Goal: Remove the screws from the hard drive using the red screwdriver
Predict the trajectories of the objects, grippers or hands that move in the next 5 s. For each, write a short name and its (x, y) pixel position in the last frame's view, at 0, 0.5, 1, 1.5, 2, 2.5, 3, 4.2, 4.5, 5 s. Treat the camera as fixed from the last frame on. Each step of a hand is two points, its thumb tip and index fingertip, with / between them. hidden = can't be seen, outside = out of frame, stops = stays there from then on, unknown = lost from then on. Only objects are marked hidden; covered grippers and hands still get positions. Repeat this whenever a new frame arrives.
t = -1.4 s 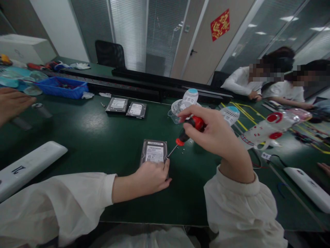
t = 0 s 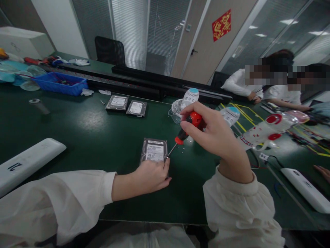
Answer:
right hand: (183, 124)/(181, 118) (185, 122)/(181, 120) (188, 126)/(179, 120) (182, 121)/(180, 121) (180, 122)/(178, 116) (177, 117)/(179, 118) (182, 121)/(178, 114) (183, 123)/(183, 126) (186, 128)/(182, 122) (187, 129)/(189, 120)

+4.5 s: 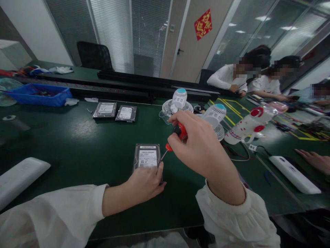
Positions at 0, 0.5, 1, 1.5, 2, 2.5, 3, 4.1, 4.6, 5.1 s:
right hand: (172, 132)/(169, 126) (174, 133)/(175, 123) (178, 128)/(173, 122) (170, 126)/(176, 125) (171, 128)/(174, 122) (174, 134)/(171, 123) (170, 135)/(167, 124) (173, 132)/(174, 120) (172, 139)/(171, 127) (166, 136)/(175, 129)

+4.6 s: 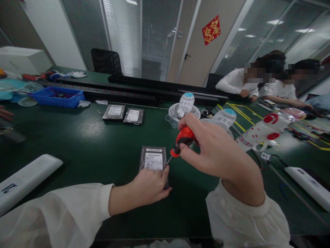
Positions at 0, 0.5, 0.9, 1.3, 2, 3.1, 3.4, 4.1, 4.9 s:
right hand: (180, 143)/(179, 132) (174, 141)/(183, 134) (177, 142)/(182, 133) (179, 143)/(179, 137) (173, 138)/(180, 134) (176, 139)/(181, 134) (179, 140)/(180, 132) (178, 143)/(179, 127) (180, 140)/(179, 124)

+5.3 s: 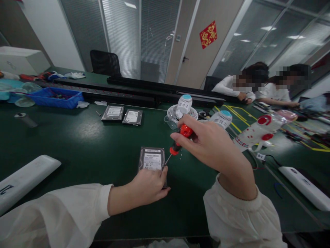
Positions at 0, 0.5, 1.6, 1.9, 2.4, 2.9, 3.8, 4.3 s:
right hand: (172, 135)/(181, 133) (175, 136)/(180, 132) (170, 135)/(179, 132) (169, 135)/(178, 132) (169, 132)/(176, 129) (173, 130)/(176, 129) (180, 135)/(175, 122) (178, 137)/(180, 132)

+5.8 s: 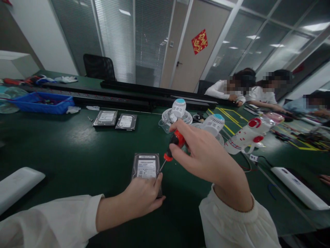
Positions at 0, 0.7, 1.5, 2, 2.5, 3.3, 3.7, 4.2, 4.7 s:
right hand: (172, 144)/(171, 136) (171, 143)/(175, 139) (166, 141)/(178, 140) (172, 141)/(176, 137) (176, 144)/(173, 135) (167, 141)/(169, 127) (165, 139)/(170, 134) (169, 140)/(170, 133) (172, 144)/(174, 140)

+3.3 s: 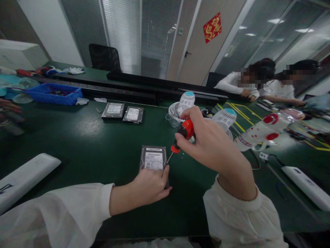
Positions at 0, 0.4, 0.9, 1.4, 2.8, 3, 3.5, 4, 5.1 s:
red and black screwdriver: (177, 144) (177, 147) (176, 150) (177, 150) (178, 151) (177, 153) (206, 141) hidden (214, 196)
left hand: (171, 188)/(168, 167) (169, 187)/(167, 167) (170, 187)/(167, 167) (168, 187)/(166, 168) (169, 187)/(165, 170) (169, 187)/(165, 170) (169, 189)/(167, 167) (166, 167)/(163, 163) (180, 155)/(176, 156)
right hand: (178, 134)/(180, 121) (177, 132)/(181, 128) (180, 134)/(182, 126) (183, 138)/(185, 134) (182, 140)/(179, 128) (178, 140)/(175, 130) (219, 130)/(216, 119) unknown

